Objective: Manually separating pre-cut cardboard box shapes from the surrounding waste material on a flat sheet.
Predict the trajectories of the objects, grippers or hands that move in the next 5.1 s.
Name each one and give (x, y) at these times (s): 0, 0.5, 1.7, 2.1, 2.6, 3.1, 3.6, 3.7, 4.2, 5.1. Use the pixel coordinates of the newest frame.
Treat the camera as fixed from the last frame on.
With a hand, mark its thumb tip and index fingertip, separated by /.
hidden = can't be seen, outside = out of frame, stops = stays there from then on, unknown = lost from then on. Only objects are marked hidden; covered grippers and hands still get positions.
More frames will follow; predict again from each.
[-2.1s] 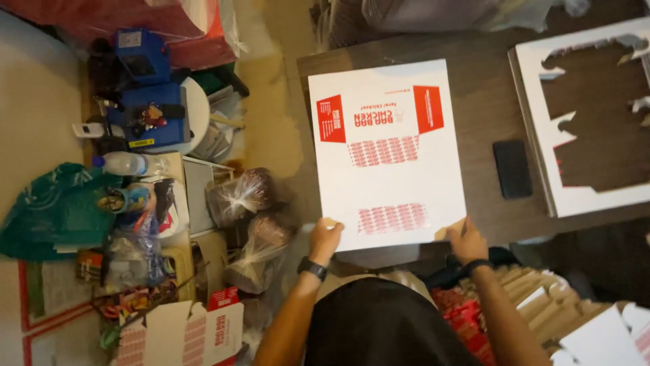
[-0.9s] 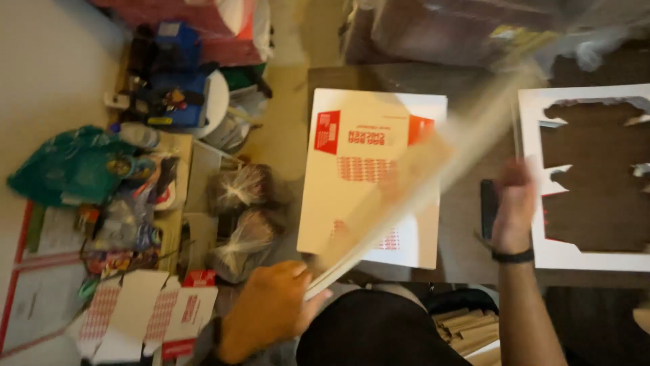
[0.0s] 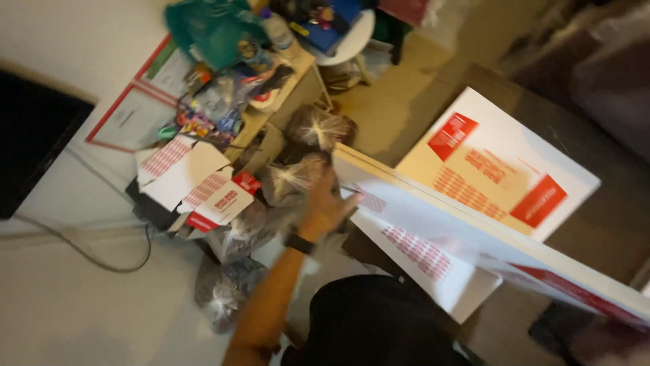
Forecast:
bunch of printed pre-cut cardboard box sheets: (477, 249) (480, 262) (448, 225) (448, 224) (453, 222) (445, 224) (437, 234) (437, 233) (430, 230) (430, 230)
left hand: (366, 195)/(350, 169) (345, 210)/(342, 189) (373, 202)/(362, 204) (374, 202)/(361, 192) (375, 200)/(368, 187) (367, 210)/(360, 196) (351, 217)/(340, 213) (344, 233)/(328, 227) (351, 273)/(407, 285) (361, 275)/(410, 285)

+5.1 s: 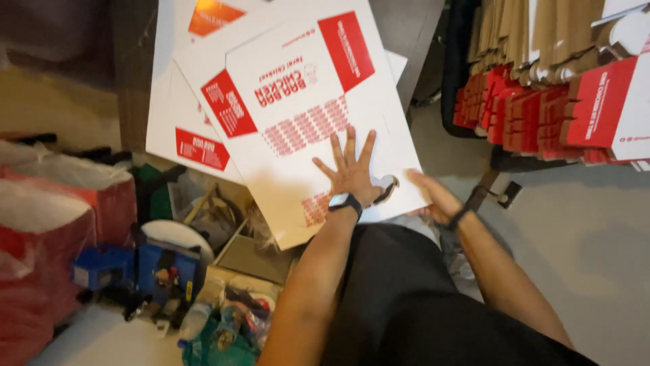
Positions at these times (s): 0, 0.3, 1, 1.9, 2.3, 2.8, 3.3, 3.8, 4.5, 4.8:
bunch of printed pre-cut cardboard box sheets: (305, 124) (304, 121) (309, 120) (310, 124) (308, 118) (312, 121) (321, 115) (311, 127) (309, 118) (308, 118)
left hand: (381, 187)/(372, 129) (381, 192)/(372, 130) (391, 146)/(319, 114) (394, 146)/(319, 114) (393, 143)/(320, 112) (392, 140)/(321, 112) (276, 194)/(264, 194) (275, 187)/(267, 190) (270, 209)/(260, 215) (311, 204)/(298, 223)
right hand: (408, 172)/(405, 182) (405, 185)/(414, 184) (401, 146)/(411, 134) (396, 149)/(417, 152) (394, 155)/(414, 159) (405, 165)/(413, 166) (410, 150)/(413, 140) (274, 209)/(299, 210) (281, 199)/(301, 202) (296, 227)/(324, 220)

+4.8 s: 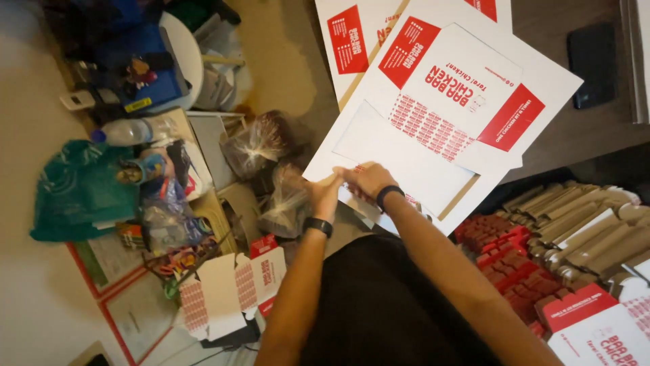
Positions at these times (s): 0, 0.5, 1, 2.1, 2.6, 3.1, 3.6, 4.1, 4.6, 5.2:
bunch of printed pre-cut cardboard box sheets: (432, 124) (429, 123) (433, 126) (424, 131) (415, 152) (440, 143) (429, 124) (423, 121) (428, 117) (426, 111)
left hand: (351, 171)/(315, 170) (350, 180)/(331, 170) (324, 160)/(302, 158) (321, 143)/(328, 159) (337, 204)/(334, 180) (337, 185)/(336, 178) (341, 174)/(329, 172) (369, 195)/(351, 194) (344, 199)/(338, 204) (342, 171)/(325, 181)
right hand: (334, 174)/(353, 192) (335, 177)/(349, 187) (329, 175)/(346, 184) (368, 233)/(390, 211) (569, 203)/(562, 188) (549, 60)/(499, 54) (417, 152)/(415, 149) (380, 205)/(397, 213) (382, 196)/(393, 206) (343, 175)/(350, 179)

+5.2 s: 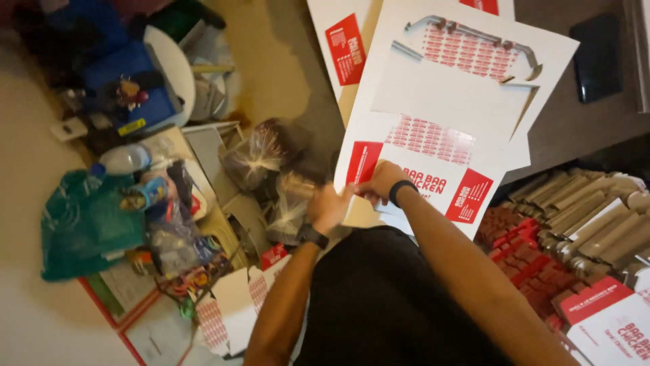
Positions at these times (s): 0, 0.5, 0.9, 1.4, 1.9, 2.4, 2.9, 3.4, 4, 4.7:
bunch of printed pre-cut cardboard box sheets: (439, 122) (443, 121) (439, 132) (441, 134) (429, 134) (412, 133) (424, 139) (420, 138) (441, 139) (432, 135)
left hand: (357, 187)/(339, 197) (357, 183)/(338, 189) (354, 192)/(343, 194) (357, 198)/(342, 204) (337, 188)/(325, 165) (446, 221)/(483, 163) (456, 220)/(485, 161) (444, 194)/(469, 136) (461, 193)/(471, 133) (456, 190)/(476, 132)
right hand: (358, 192)/(366, 196) (352, 190)/(370, 188) (359, 191)/(373, 191) (362, 195)/(366, 197) (481, 210)/(481, 212) (455, 228)/(436, 242) (465, 214)/(464, 213) (471, 178)/(469, 188) (516, 164)/(503, 190) (481, 177)/(474, 181)

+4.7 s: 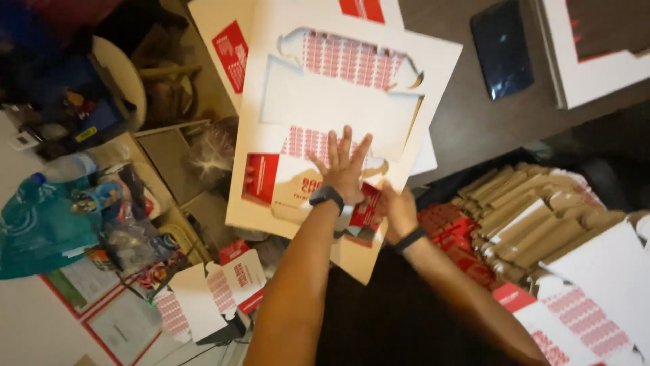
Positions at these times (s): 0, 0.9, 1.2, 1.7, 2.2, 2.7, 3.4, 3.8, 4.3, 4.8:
bunch of printed pre-cut cardboard box sheets: (330, 142) (311, 137) (328, 144) (325, 153) stops
left hand: (356, 197)/(368, 139) (347, 130)/(345, 102) (256, 138)/(249, 135) (256, 141)/(252, 139) (244, 147)/(241, 136) (248, 139)/(236, 123) (264, 132)/(252, 135) (258, 130)/(250, 128) (264, 126)/(254, 118) (263, 130)/(252, 124)
right hand: (382, 184)/(382, 186) (357, 190)/(370, 184) (381, 185)/(395, 178) (273, 140)/(274, 163) (260, 145)/(273, 166) (258, 146)/(268, 163) stops

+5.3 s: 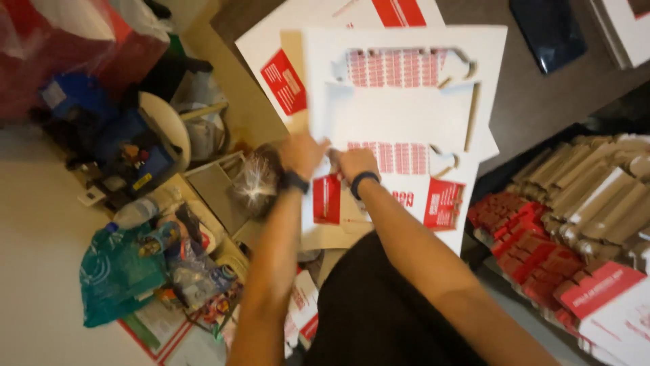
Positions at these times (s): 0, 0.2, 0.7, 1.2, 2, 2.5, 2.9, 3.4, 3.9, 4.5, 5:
bunch of white cardboard waste frames: hidden hidden hidden hidden (396, 168) (406, 178) (403, 180) (441, 187) outside outside outside
left hand: (326, 143)/(312, 139) (340, 150)/(328, 151) (324, 176)/(311, 166) (340, 176)/(327, 171) (354, 212)/(342, 209) (347, 224)/(340, 224) (335, 214)/(332, 215) (320, 232)/(311, 207) (516, 92)/(464, 95) outside outside
right hand: (331, 159)/(335, 172) (337, 162)/(337, 172) (342, 195)/(352, 199) (345, 179)/(352, 169) (458, 186)/(477, 159) (463, 189)/(474, 146) (475, 196)/(484, 145) (590, 198)/(619, 123) outside outside outside

